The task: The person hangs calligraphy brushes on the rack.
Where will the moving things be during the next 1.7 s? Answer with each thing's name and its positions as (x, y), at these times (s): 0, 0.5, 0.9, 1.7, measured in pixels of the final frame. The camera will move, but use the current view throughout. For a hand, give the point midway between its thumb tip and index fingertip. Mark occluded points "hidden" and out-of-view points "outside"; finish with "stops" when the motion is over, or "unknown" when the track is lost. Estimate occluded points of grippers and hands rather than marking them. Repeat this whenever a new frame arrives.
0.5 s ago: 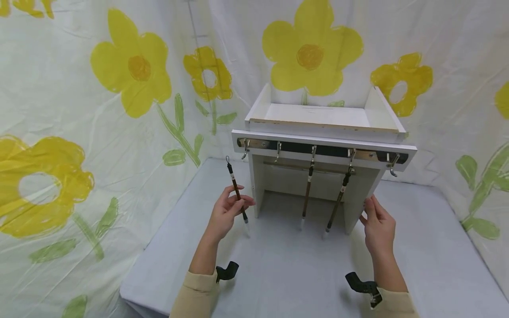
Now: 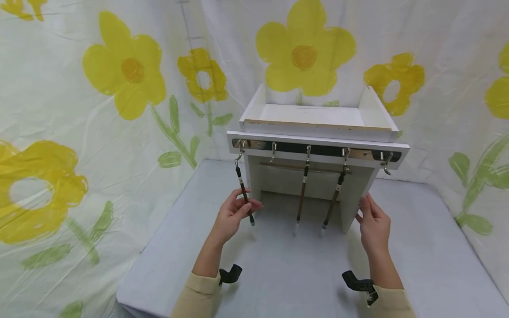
brown calligraphy brush with black ends: (245, 195) (260, 197) (265, 198) hidden
left hand: (249, 198) (263, 201) (268, 203) unknown

